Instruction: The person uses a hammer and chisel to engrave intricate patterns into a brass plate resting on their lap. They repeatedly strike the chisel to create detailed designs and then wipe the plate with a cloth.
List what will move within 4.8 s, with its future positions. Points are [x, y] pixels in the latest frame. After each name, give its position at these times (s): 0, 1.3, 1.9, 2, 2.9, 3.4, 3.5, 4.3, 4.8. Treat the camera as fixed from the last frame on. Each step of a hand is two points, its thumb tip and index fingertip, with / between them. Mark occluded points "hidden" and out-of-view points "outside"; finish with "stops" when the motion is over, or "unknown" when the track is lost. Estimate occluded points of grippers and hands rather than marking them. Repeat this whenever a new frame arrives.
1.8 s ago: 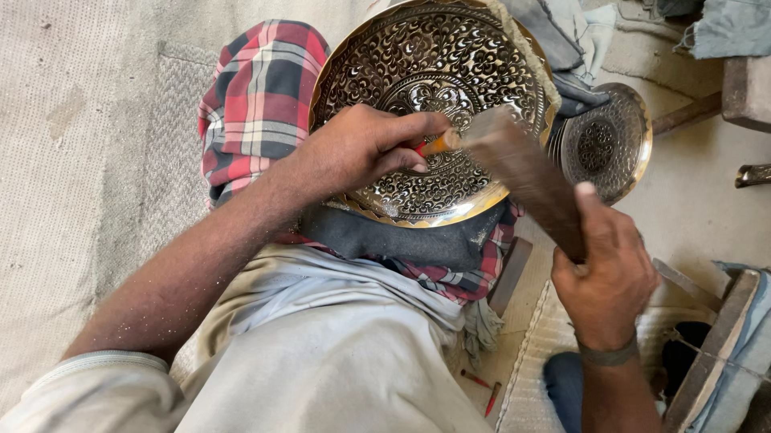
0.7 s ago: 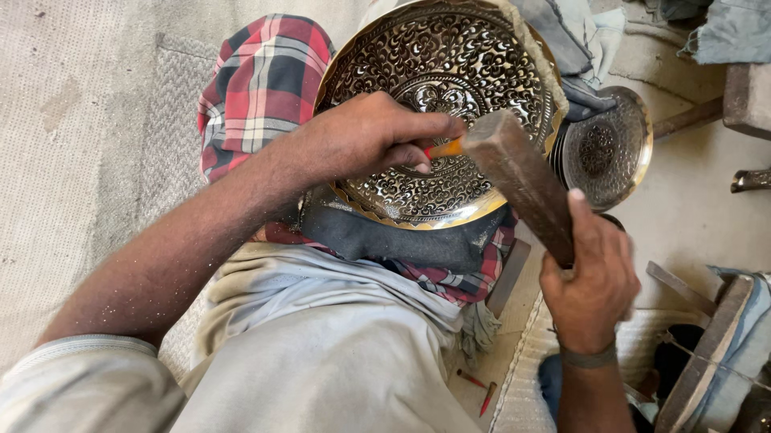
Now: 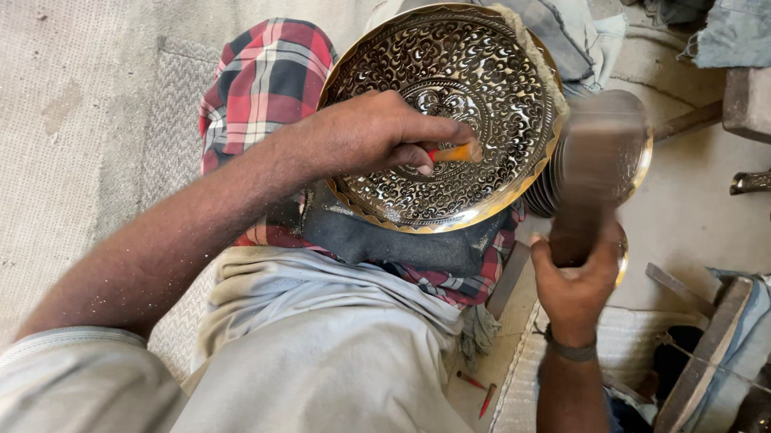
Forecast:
wooden bar mallet: [587, 186] [613, 220] [566, 214] [544, 210] [561, 240] [603, 234] [588, 232] [542, 213] [564, 229]
orange and red handled chisel: [452, 154] [442, 157] [439, 160] stops
left hand: [429, 165]/[474, 132] [421, 171]/[467, 145] [418, 173]/[463, 148] [416, 171]/[465, 149] [409, 176]/[463, 158] [419, 179]/[464, 147] stops
right hand: [538, 239]/[603, 198] [517, 253]/[596, 216] [503, 263]/[568, 215] [500, 263]/[553, 220] [501, 270]/[576, 242] [516, 256]/[575, 231] [516, 250]/[566, 229] [508, 260]/[560, 215] [516, 264]/[584, 230]

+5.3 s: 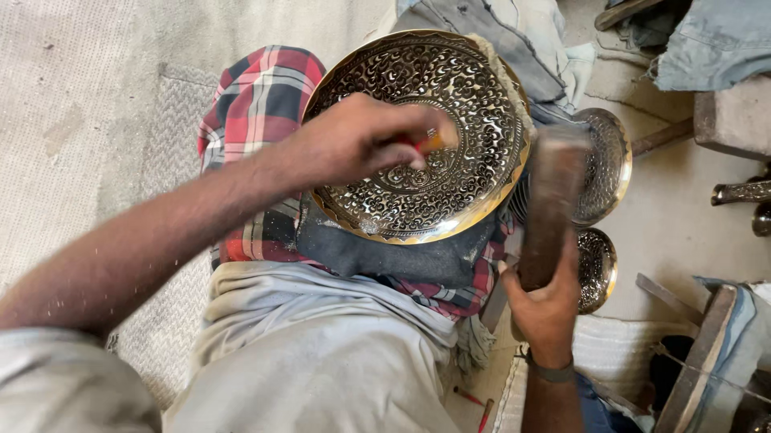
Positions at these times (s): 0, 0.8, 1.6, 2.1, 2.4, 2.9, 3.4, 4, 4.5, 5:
wooden bar mallet: [549, 216] [610, 172] [648, 189] [634, 201] [620, 197] [628, 219] [596, 227] [567, 242] [584, 242] [562, 252]
orange and red handled chisel: [432, 141] [449, 157] [445, 162] [442, 166] [439, 169] [437, 175] [431, 180] [426, 184] [422, 184] [418, 187]
left hand: [424, 169]/[451, 129] [436, 182]/[462, 136] [429, 187]/[455, 143] [425, 192]/[452, 154] [424, 193]/[457, 152] [417, 192]/[451, 163] [410, 201]/[452, 166] [406, 201]/[455, 174] [399, 196]/[446, 174] [397, 199]/[445, 181]
right hand: [509, 268]/[566, 223] [573, 229]/[612, 187] [558, 239]/[603, 207] [544, 246]/[591, 202] [538, 242]/[576, 216] [526, 251]/[573, 219] [512, 259]/[556, 223] [498, 263]/[541, 235] [496, 264]/[541, 237] [491, 270]/[534, 241]

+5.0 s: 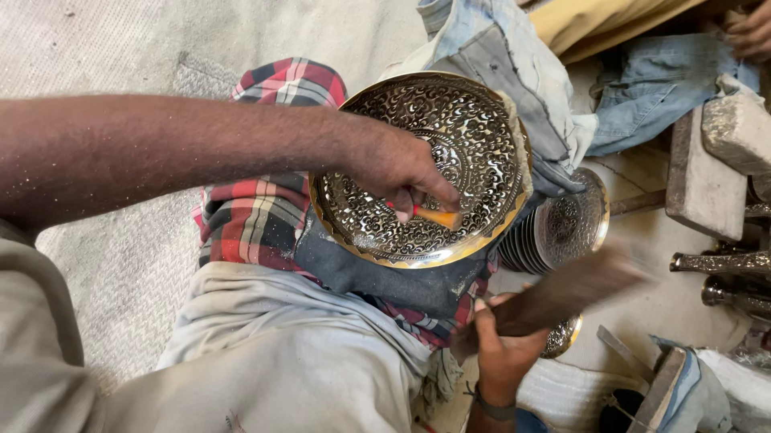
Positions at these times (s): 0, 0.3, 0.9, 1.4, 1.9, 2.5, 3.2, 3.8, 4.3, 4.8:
wooden bar mallet: [552, 301] [565, 296] [533, 237] [631, 276] [552, 222] [649, 265] [567, 234] [567, 231] [521, 217] [611, 210]
orange and red handled chisel: [434, 215] [431, 216] [477, 119] [458, 158] [460, 170] [464, 171] [458, 177] [453, 176] [445, 176] [435, 165]
left hand: [412, 223]/[458, 214] [411, 225]/[455, 216] [460, 151]/[490, 93] [445, 184]/[471, 136] [446, 193]/[477, 156] [446, 194]/[480, 154] [442, 197]/[479, 158] [436, 196]/[467, 157] [433, 197]/[461, 157] [425, 191]/[446, 151]
right hand: [482, 307]/[527, 286] [485, 306]/[532, 286] [463, 265]/[523, 240] [516, 242]/[583, 238] [558, 264]/[600, 232] [552, 275]/[615, 251] [539, 282]/[585, 249] [530, 278]/[567, 241] [539, 272]/[579, 233] [551, 265]/[589, 228]

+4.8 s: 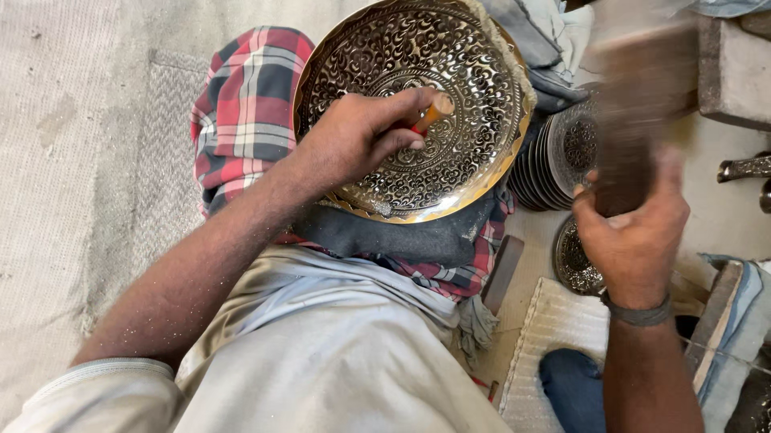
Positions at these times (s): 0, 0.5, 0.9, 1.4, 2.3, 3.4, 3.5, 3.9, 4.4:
wooden bar mallet: [636, 120] [529, 138] [521, 135] [615, 74] [548, 116] [641, 171] [540, 186] [529, 206] [564, 243]
orange and red handled chisel: [429, 117] [414, 121] [397, 129] [386, 127] [424, 119] [466, 142] [465, 150] [475, 167] [479, 189]
left hand: [424, 147]/[437, 98] [413, 148]/[425, 97] [401, 149]/[394, 104] [388, 146]/[384, 110] [423, 146]/[426, 93] [448, 170]/[478, 120] [454, 174]/[482, 135] [452, 182]/[492, 157] [457, 191]/[505, 185]
right hand: [578, 196]/[614, 146] [571, 184]/[596, 118] [569, 171]/[568, 97] [554, 149]/[578, 79] [588, 179]/[614, 127] [576, 231]/[614, 188] [559, 232]/[597, 191] [534, 245]/[567, 220] [512, 258]/[542, 239]

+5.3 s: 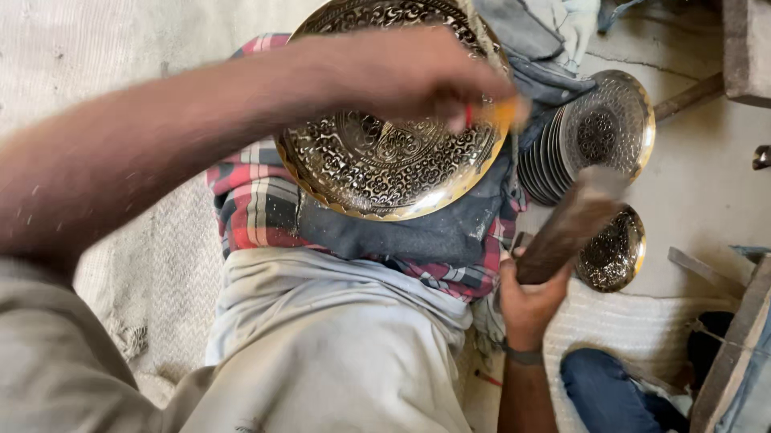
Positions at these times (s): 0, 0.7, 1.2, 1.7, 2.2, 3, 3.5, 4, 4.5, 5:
wooden bar mallet: [569, 229] [569, 50] [643, 197] [532, 148] [531, 177] [568, 169] [527, 182] [611, 171] [539, 182] [510, 191]
orange and red handled chisel: [492, 113] [357, 98] [424, 128] [423, 123] [422, 129] [426, 129] [430, 136] [431, 139] [434, 143] [431, 148]
large engraved brass plate: [393, 113] [413, 102] [405, 106] stops
left hand: [472, 125]/[509, 114] [364, 102]/[353, 74] [418, 156]/[431, 110] [419, 153]/[428, 99] [418, 153]/[434, 106] [417, 154]/[440, 109] [416, 157]/[445, 114] [417, 162]/[447, 120] [417, 165]/[452, 123] [413, 167]/[451, 134]
right hand: [503, 256]/[535, 236] [509, 111]/[554, 71] [524, 191]/[609, 163] [567, 217]/[579, 145] [566, 236]/[574, 169] [539, 239]/[600, 172] [546, 248]/[572, 182] [529, 232]/[616, 185] [531, 247]/[560, 205] [513, 250]/[545, 204]

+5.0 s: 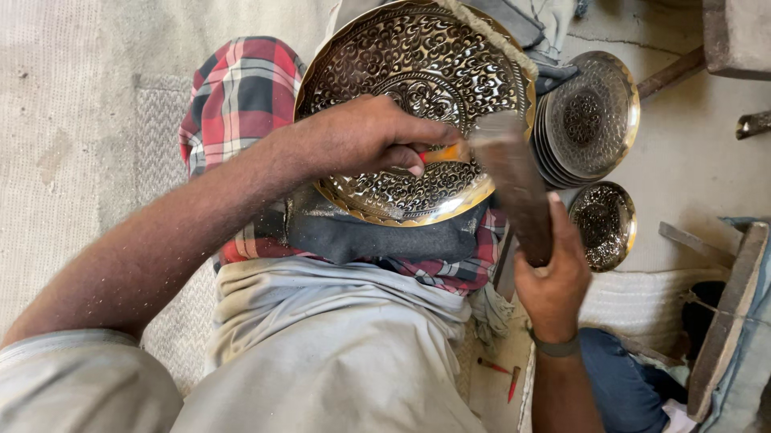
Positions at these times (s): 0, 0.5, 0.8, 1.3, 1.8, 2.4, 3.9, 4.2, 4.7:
wooden bar mallet: [516, 192] [560, 202] [567, 189] [513, 204] [567, 193] [537, 202] [570, 170] [521, 184] [653, 210]
orange and red handled chisel: [442, 154] [428, 150] [433, 158] [433, 159] [433, 160] [430, 166] [417, 147] [416, 149] [420, 142]
left hand: [424, 173]/[462, 140] [417, 180]/[446, 133] [416, 178]/[451, 139] [415, 180]/[455, 144] [414, 180]/[456, 148] [412, 180]/[456, 156] [403, 165]/[434, 126] [404, 169]/[437, 132] [404, 163]/[435, 123]
right hand: [519, 249]/[552, 205] [519, 239]/[548, 207] [518, 230]/[554, 191] [514, 251]/[537, 215] [515, 241]/[545, 211] [510, 246]/[537, 213] [524, 231]/[555, 197] [520, 235]/[544, 188] [547, 218]/[609, 187]

